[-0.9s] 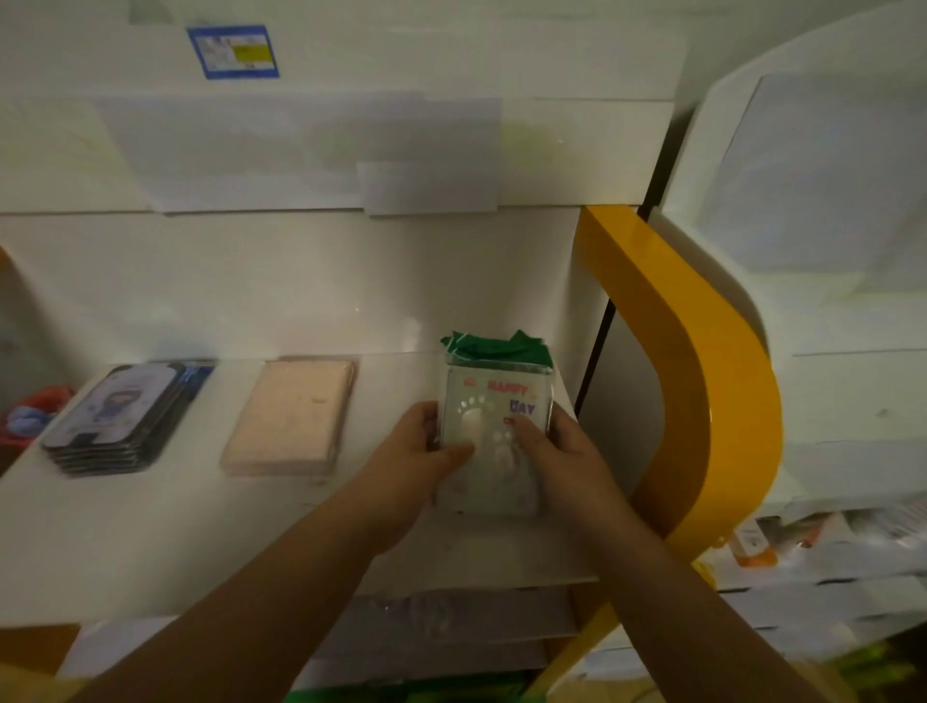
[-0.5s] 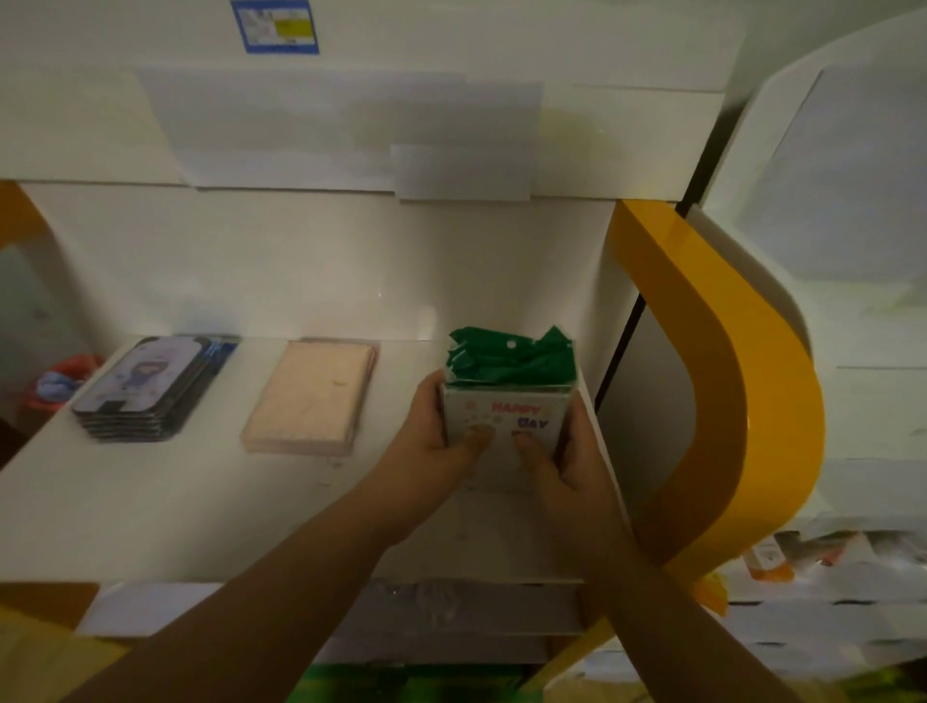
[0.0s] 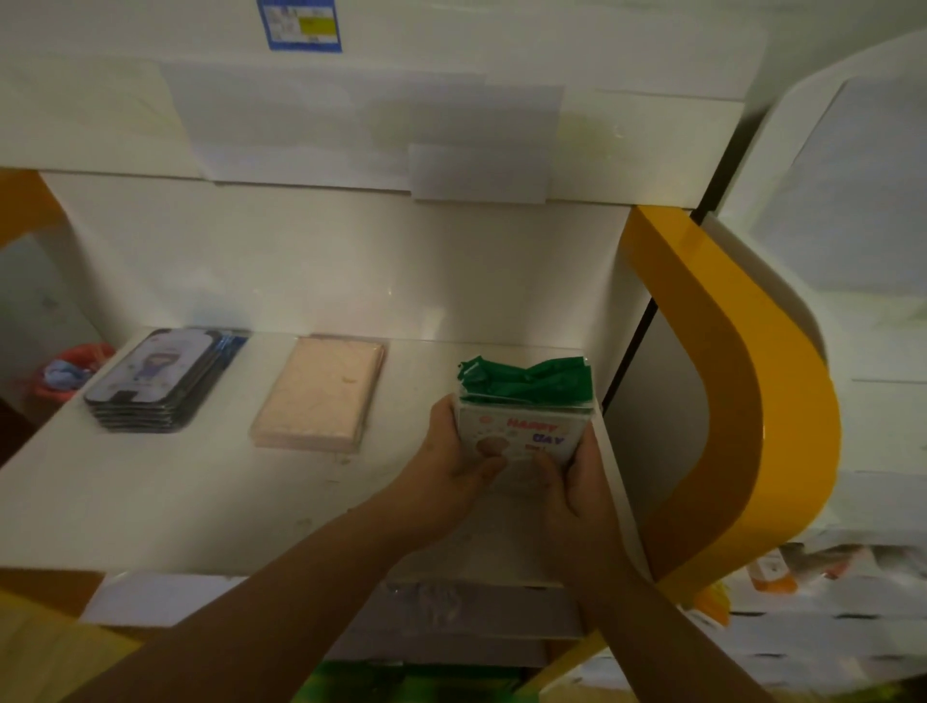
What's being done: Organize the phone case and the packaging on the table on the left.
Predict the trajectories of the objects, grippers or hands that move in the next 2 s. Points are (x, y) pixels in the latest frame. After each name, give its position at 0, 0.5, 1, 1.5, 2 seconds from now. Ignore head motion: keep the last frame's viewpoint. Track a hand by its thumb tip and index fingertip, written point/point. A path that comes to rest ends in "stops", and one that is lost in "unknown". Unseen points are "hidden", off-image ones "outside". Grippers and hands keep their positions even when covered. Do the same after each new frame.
stack of green-topped Happy Day packaged cases: (523, 420) (524, 418) (510, 399) (515, 406) (512, 396)
left hand: (495, 455)/(477, 398) (485, 463)/(480, 426) (488, 416)/(479, 427) (494, 418)/(476, 421) (494, 424)/(459, 415)
right hand: (541, 450)/(555, 407) (536, 461)/(541, 427) (534, 414)/(537, 410) (535, 429)/(536, 422) (524, 415)/(581, 369)

